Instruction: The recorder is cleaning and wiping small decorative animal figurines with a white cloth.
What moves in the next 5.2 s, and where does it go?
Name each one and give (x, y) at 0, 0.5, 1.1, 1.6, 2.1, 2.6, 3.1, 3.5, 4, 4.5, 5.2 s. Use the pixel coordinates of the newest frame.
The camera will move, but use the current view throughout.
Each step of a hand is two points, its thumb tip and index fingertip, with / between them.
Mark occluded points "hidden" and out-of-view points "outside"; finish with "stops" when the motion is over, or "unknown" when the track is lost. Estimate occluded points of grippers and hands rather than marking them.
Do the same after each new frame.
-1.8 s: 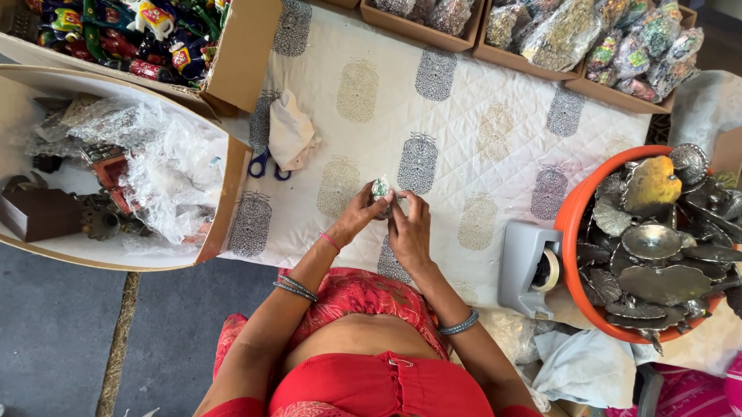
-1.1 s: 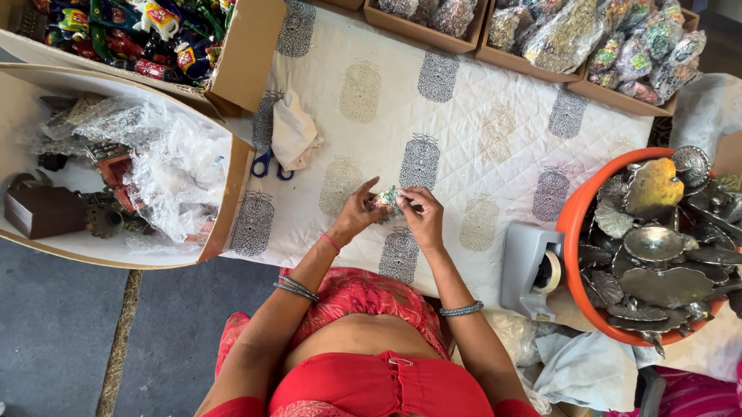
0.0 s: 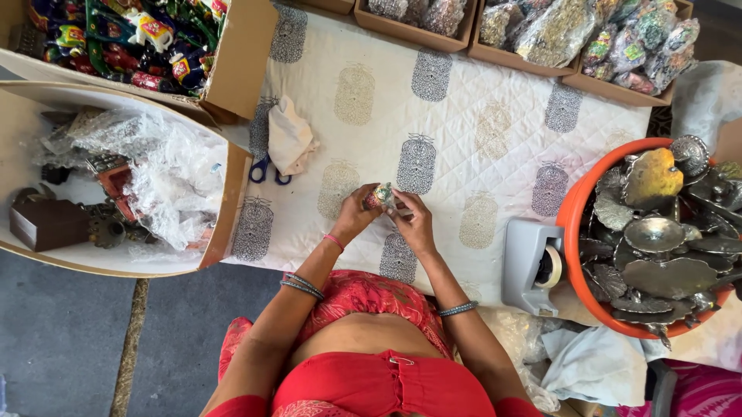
small painted figurine in bubble wrap: (381, 197) (380, 198) (374, 197) (368, 185) (366, 188) (368, 187) (377, 177) (386, 172) (393, 174) stops
piece of clear tape: hidden hidden hidden hidden hidden (539, 302) (551, 315) (541, 328) (477, 256) (405, 174) hidden
left hand: (385, 208)/(378, 185) (380, 213)/(379, 186) (377, 212)/(367, 179) (371, 196)/(363, 173) (370, 200)/(358, 174) (371, 199)/(359, 173) (380, 183)/(369, 164) (390, 182)/(378, 161) (395, 183)/(384, 162) (398, 182)/(380, 164) (394, 184)/(389, 167)
right hand: (389, 210)/(392, 189) (391, 200)/(393, 189) (431, 231)/(436, 221) (557, 299)/(561, 294) (543, 304)/(544, 298) (540, 302)/(542, 298) (552, 316)/(551, 320) (539, 327)/(535, 325) (476, 261)/(473, 259) (407, 172)/(406, 176) (403, 174)/(404, 178)

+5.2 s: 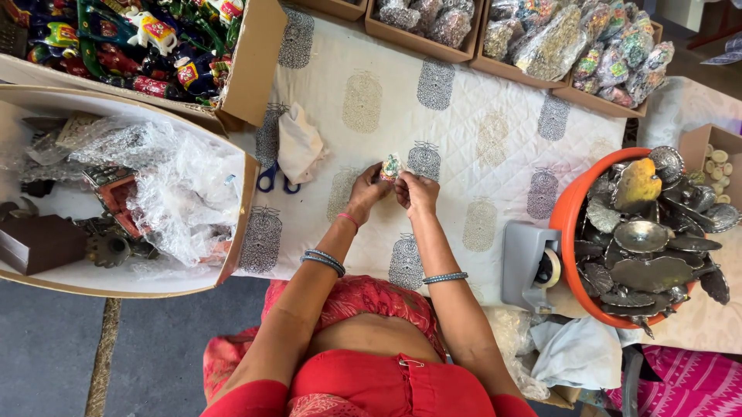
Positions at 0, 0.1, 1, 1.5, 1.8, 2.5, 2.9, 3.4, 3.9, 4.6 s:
small painted figurine in bubble wrap: (391, 169) (392, 169) (392, 172) (396, 175) (399, 176) (392, 173) (386, 179) (402, 176) (406, 176) (394, 171)
left hand: (392, 181)/(385, 164) (392, 172)/(388, 165) (393, 166)/(387, 166) (397, 171)/(392, 167) (400, 186)/(393, 163) (394, 187)/(394, 165) (365, 181)/(361, 144) (366, 162)/(368, 151) (387, 171)/(388, 160) (377, 158)/(380, 148)
right hand: (400, 171)/(401, 175) (402, 170)/(402, 176) (396, 176)/(402, 192) (410, 199)/(413, 201) (413, 186)/(416, 172) (405, 196)/(404, 175) (391, 193)/(401, 168) (392, 189)/(406, 165) (396, 191)/(420, 167) (389, 185)/(404, 146)

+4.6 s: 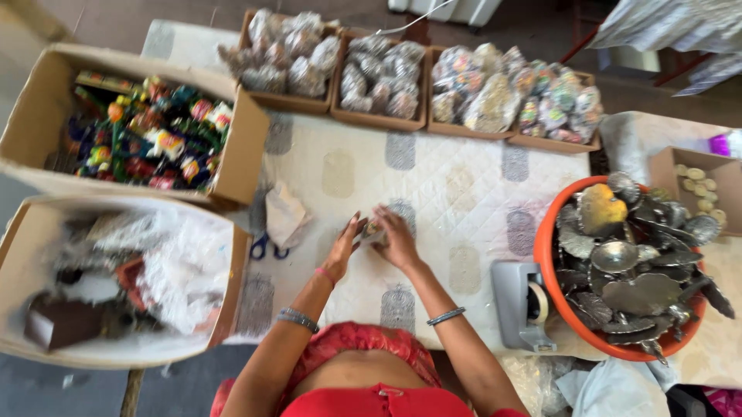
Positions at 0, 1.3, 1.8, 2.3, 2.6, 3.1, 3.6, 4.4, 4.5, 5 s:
small painted figurine in bubble wrap: (372, 231) (435, 219) (449, 193) (460, 116) (457, 108) stops
left hand: (354, 220)/(359, 213) (329, 246)/(338, 252) (330, 245)/(339, 252) (329, 245)/(337, 252) (329, 246)/(336, 254) (329, 248)/(337, 255) (331, 245)/(338, 252) (321, 254)/(322, 264) (316, 263)/(314, 271) (300, 281)/(301, 278)
right hand: (370, 244)/(377, 207) (426, 228)/(438, 208) (442, 202)/(450, 196) (470, 133)/(455, 117) (468, 124)/(450, 117) (452, 127)/(472, 111) (458, 132)/(484, 110) (400, 247)/(400, 248) (380, 235)/(382, 230) (274, 232)/(265, 194)

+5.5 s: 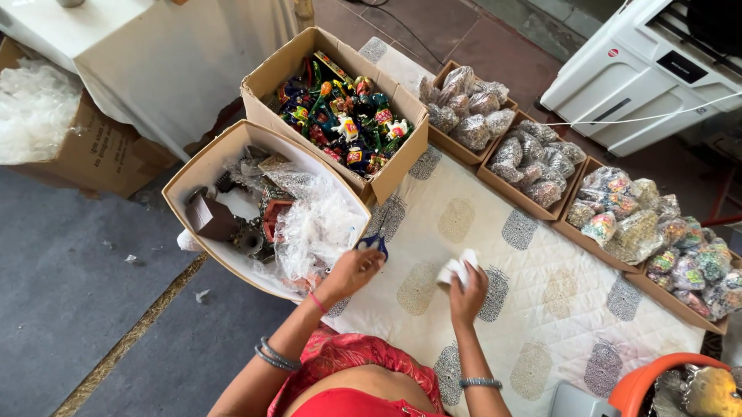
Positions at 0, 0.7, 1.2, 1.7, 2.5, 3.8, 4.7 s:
white cloth: (459, 271) (466, 292) (465, 291) (466, 289) (465, 289) (459, 292) (458, 261)
dark blue painted elephant figurine: (357, 158) hidden hidden hidden (458, 216) (450, 267) (437, 274)
left hand: (380, 264)/(382, 258) (375, 151)/(368, 150) (374, 160)/(359, 147) (379, 155)/(361, 137) (456, 227)/(460, 200) (437, 279)/(444, 258) (434, 277)/(443, 259)
right hand: (453, 274)/(464, 263) (450, 296)/(467, 286) (448, 296)/(465, 286) (449, 295)/(465, 285) (453, 299)/(467, 288) (451, 308)/(447, 298) (441, 275)/(449, 258)

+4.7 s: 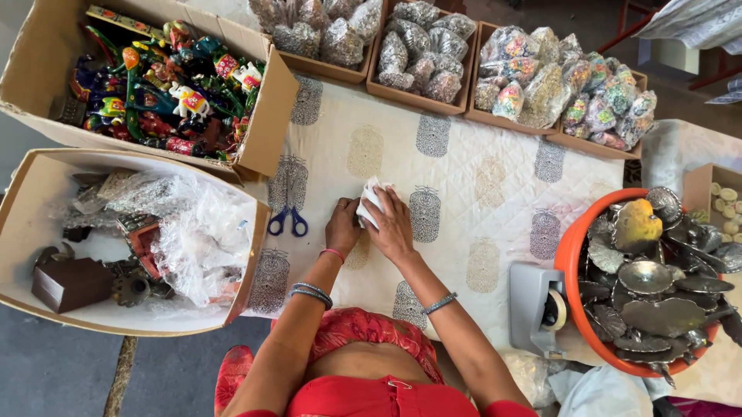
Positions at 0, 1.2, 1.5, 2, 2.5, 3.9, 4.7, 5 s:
white cloth: (372, 202) (377, 196) (389, 227) (384, 189) (387, 196) (389, 227) (370, 201) (375, 203)
dark blue painted elephant figurine: (361, 219) (362, 213) (373, 205) (370, 206) (372, 213) (376, 213) (362, 222) (363, 220)
right hand: (363, 221)/(363, 201) (371, 217)/(369, 196) (381, 245)/(377, 227) (375, 198)/(386, 180) (376, 200)/(387, 189) (394, 252)/(384, 240) (366, 195)/(379, 194) (367, 229)/(365, 213)

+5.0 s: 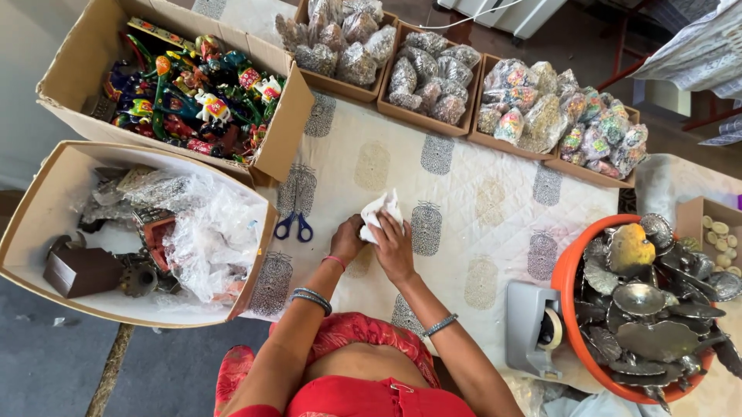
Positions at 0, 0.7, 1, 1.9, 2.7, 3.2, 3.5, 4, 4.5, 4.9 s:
white cloth: (380, 214) (385, 219) (386, 218) (396, 238) (380, 214) (401, 208) (396, 223) (418, 232) (395, 211) (411, 207)
dark blue painted elephant figurine: (368, 232) (371, 228) (371, 221) (379, 221) (380, 220) (381, 219) (381, 219) (389, 224) (386, 232) (391, 223)
left hand: (371, 235)/(366, 219) (374, 239)/(372, 219) (375, 236)/(363, 212) (393, 234)/(366, 207) (386, 239)/(379, 220) (386, 233)/(373, 209) (383, 230)/(371, 208) (395, 241)/(379, 212) (388, 241)/(383, 225) (383, 231)/(381, 222)
right hand: (372, 240)/(371, 223) (378, 226)/(383, 214) (379, 219)/(393, 216) (392, 234)/(396, 228) (376, 212)/(386, 205) (399, 210)/(403, 200) (393, 240)/(394, 215) (419, 244)/(420, 227) (388, 213)/(396, 206) (404, 206)/(411, 206)

